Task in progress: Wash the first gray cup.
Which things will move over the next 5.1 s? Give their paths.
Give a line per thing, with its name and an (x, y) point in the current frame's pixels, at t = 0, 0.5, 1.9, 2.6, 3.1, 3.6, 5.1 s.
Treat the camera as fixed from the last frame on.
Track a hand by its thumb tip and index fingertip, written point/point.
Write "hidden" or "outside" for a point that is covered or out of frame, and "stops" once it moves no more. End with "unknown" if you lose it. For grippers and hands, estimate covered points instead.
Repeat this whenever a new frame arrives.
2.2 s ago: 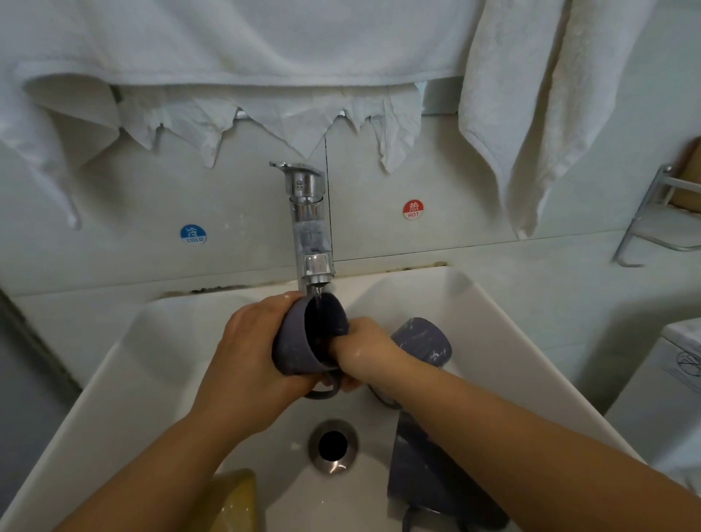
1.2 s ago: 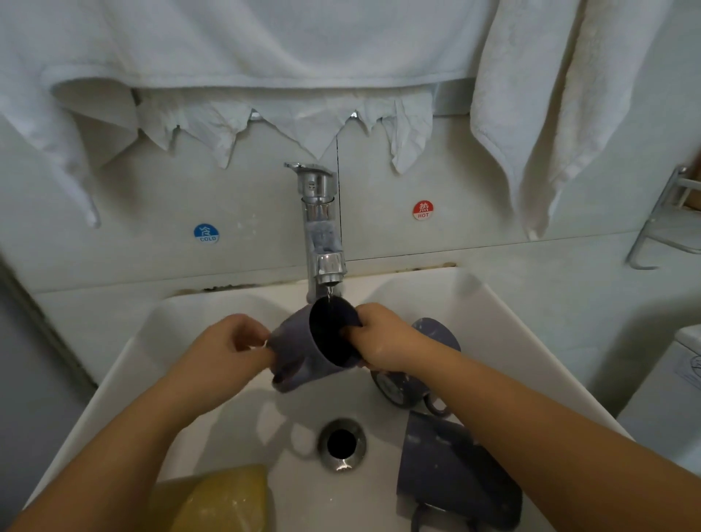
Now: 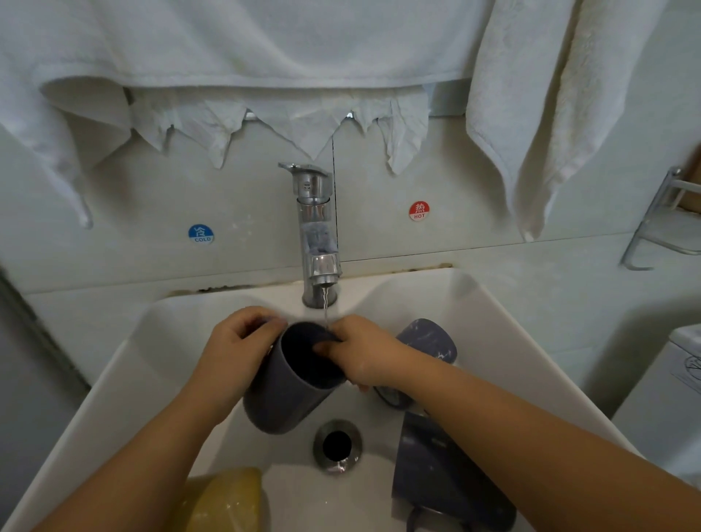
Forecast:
gray plastic cup with handle: (292, 376) (309, 345) (308, 358) (327, 366) (335, 375) (315, 338) (348, 343)
left hand: (281, 319)/(284, 331) (318, 389)/(308, 312) (312, 411)/(321, 330) (346, 420)/(336, 333) (354, 423)/(350, 327) (336, 380)/(312, 316) (350, 349)/(364, 361)
right hand: (320, 344)/(321, 362) (339, 338)/(332, 337) (336, 349)/(330, 352) (344, 352)/(343, 352) (316, 329)/(327, 297) (311, 375)/(317, 376) (350, 392)/(342, 315)

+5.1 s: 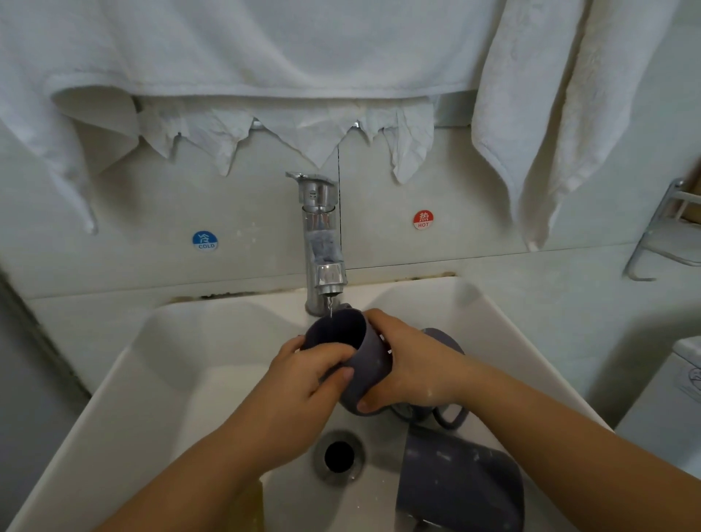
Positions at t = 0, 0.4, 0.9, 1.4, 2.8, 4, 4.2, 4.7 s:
gray plastic cup with handle: (353, 353) (351, 365) (345, 374) (353, 373) (337, 389) (327, 366) (328, 354) (345, 347)
left hand: (355, 359)/(369, 372) (354, 369)/(359, 392) (316, 337)/(323, 323) (334, 327)/(335, 330) (369, 402)/(337, 340) (357, 344)/(334, 332) (339, 313)/(337, 331) (340, 323)/(351, 328)
right hand: (354, 402)/(346, 324) (352, 414)/(341, 339) (362, 414)/(342, 334) (369, 411)/(344, 329) (387, 327)/(380, 311) (384, 332)/(377, 322) (352, 306)/(345, 324) (341, 324)/(340, 294)

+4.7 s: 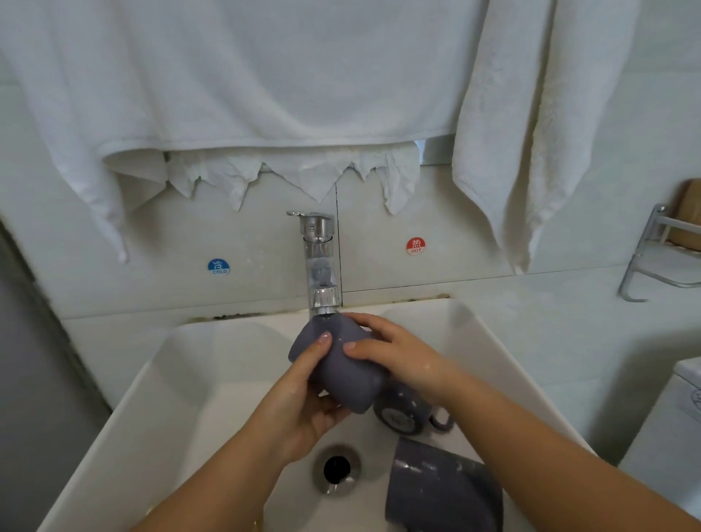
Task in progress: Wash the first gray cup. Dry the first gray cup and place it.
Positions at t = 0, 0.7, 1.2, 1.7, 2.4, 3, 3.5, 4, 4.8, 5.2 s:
gray plastic cup with handle: (340, 363) (333, 383) (336, 365) (326, 381) (306, 369) (277, 382) (250, 366) (257, 369) outside outside
left hand: (334, 341)/(347, 346) (344, 349)/(318, 337) (367, 355)/(331, 315) (352, 377)/(321, 330) (279, 416)/(335, 354) (234, 434)/(307, 388) (276, 381)/(270, 328) (270, 337)/(256, 314) outside outside
right hand: (334, 342)/(337, 315) (376, 338)/(368, 335) (384, 343)/(374, 336) (383, 344)/(373, 338) (379, 347)/(370, 342) (377, 337)/(365, 330) (340, 254)/(305, 207) (321, 328)/(322, 335) outside outside

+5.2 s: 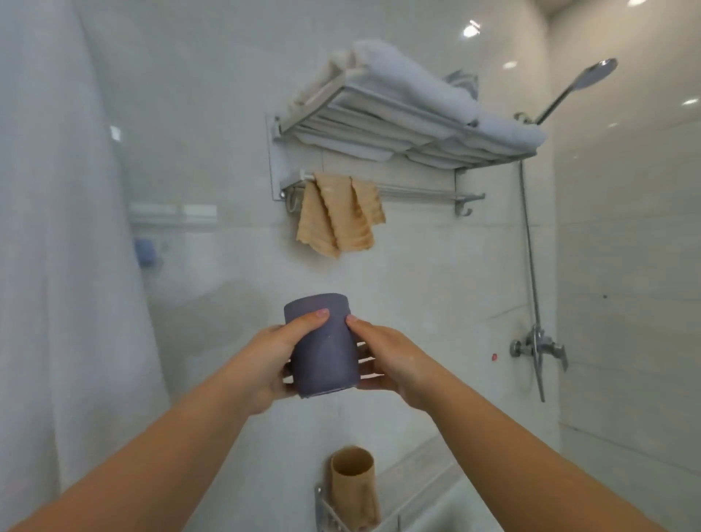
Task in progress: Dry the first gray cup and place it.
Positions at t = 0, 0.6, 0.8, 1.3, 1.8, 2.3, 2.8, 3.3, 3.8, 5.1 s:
gray plastic cup with handle: (322, 346) (276, 256) (273, 258) (311, 264) (316, 283) (298, 272) (308, 275) (302, 270) (302, 272) (319, 281)
tan cloth: (338, 214) (327, 216) (325, 211) (355, 274) (339, 275) (321, 245) (326, 296) (322, 288) (320, 287) (340, 285)
left hand: (328, 310)/(326, 324) (284, 224)/(272, 241) (281, 226)/(268, 243) (311, 229)/(316, 247) (314, 247)/(305, 256) (305, 244)/(309, 265) (303, 244)/(296, 257) (312, 244)/(297, 260) (310, 247)/(295, 264) (323, 264)/(303, 271)
right hand: (345, 313)/(333, 338) (332, 190)/(336, 171) (354, 181)/(344, 188) (357, 227)/(342, 244) (343, 229)/(322, 228) (319, 246)/(311, 229) (338, 252)/(315, 254) (327, 237)/(313, 232) (327, 241)/(312, 240) (349, 240)/(328, 241)

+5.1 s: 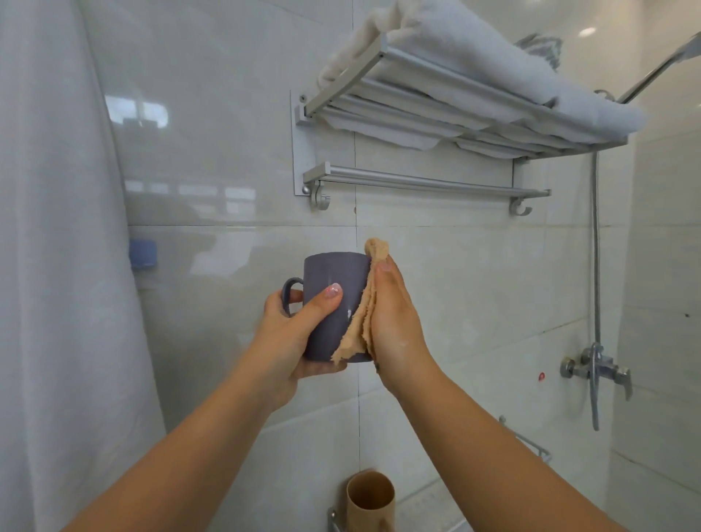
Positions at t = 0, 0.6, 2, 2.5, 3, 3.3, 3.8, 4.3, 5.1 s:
gray plastic cup with handle: (337, 307) (346, 314) (352, 312) (338, 305) (363, 322) (348, 322) (350, 331) (325, 323) (348, 321)
tan cloth: (364, 309) (376, 316) (383, 329) (363, 302) (409, 328) (384, 298) (388, 320) (405, 315) (390, 331)
left hand: (341, 290)/(320, 289) (361, 297)/(315, 288) (322, 267)/(338, 281) (318, 268)/(324, 287) (366, 301)/(371, 300) (361, 307)/(363, 297) (367, 312)/(355, 308) (352, 285)/(326, 297) (341, 282)/(363, 290)
right hand: (378, 256)/(351, 256) (385, 264)/(369, 249) (390, 274)/(362, 277) (363, 257)/(346, 242) (391, 273)/(364, 288) (380, 269)/(358, 265) (383, 276)/(358, 279) (416, 272)/(388, 286) (385, 285)/(366, 281)

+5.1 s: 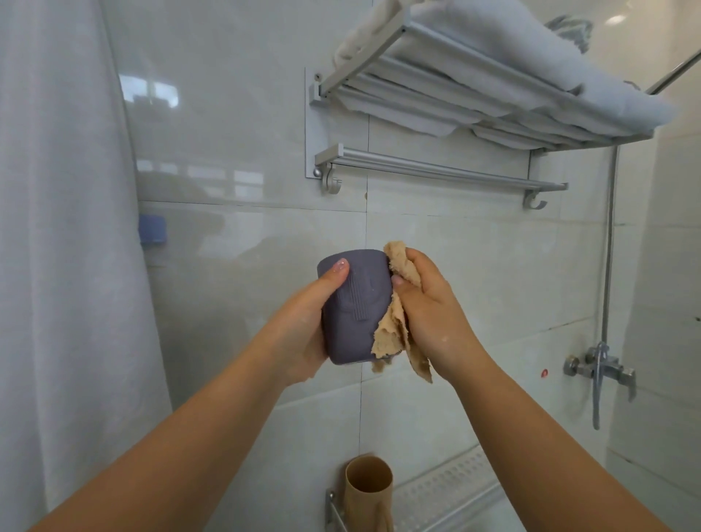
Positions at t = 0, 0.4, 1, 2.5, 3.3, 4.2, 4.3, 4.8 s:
gray plastic cup with handle: (356, 306) (366, 309) (339, 287) (365, 260) (342, 313) (345, 340) (347, 335) (345, 327)
tan cloth: (398, 318) (405, 327) (405, 273) (404, 308) (391, 341) (404, 398) (394, 394) (413, 373)
left hand: (351, 266)/(372, 276) (365, 267)/(376, 271) (358, 262)/(342, 266) (381, 242)/(341, 223) (370, 328)/(353, 268) (355, 387)/(356, 324) (361, 382)/(356, 319) (335, 332)/(352, 333)
right hand: (395, 272)/(376, 266) (411, 245)/(408, 284) (366, 273)/(366, 238) (379, 273)/(354, 264) (386, 294)/(360, 291) (359, 345)/(382, 361) (354, 337)/(375, 352) (377, 319)/(387, 333)

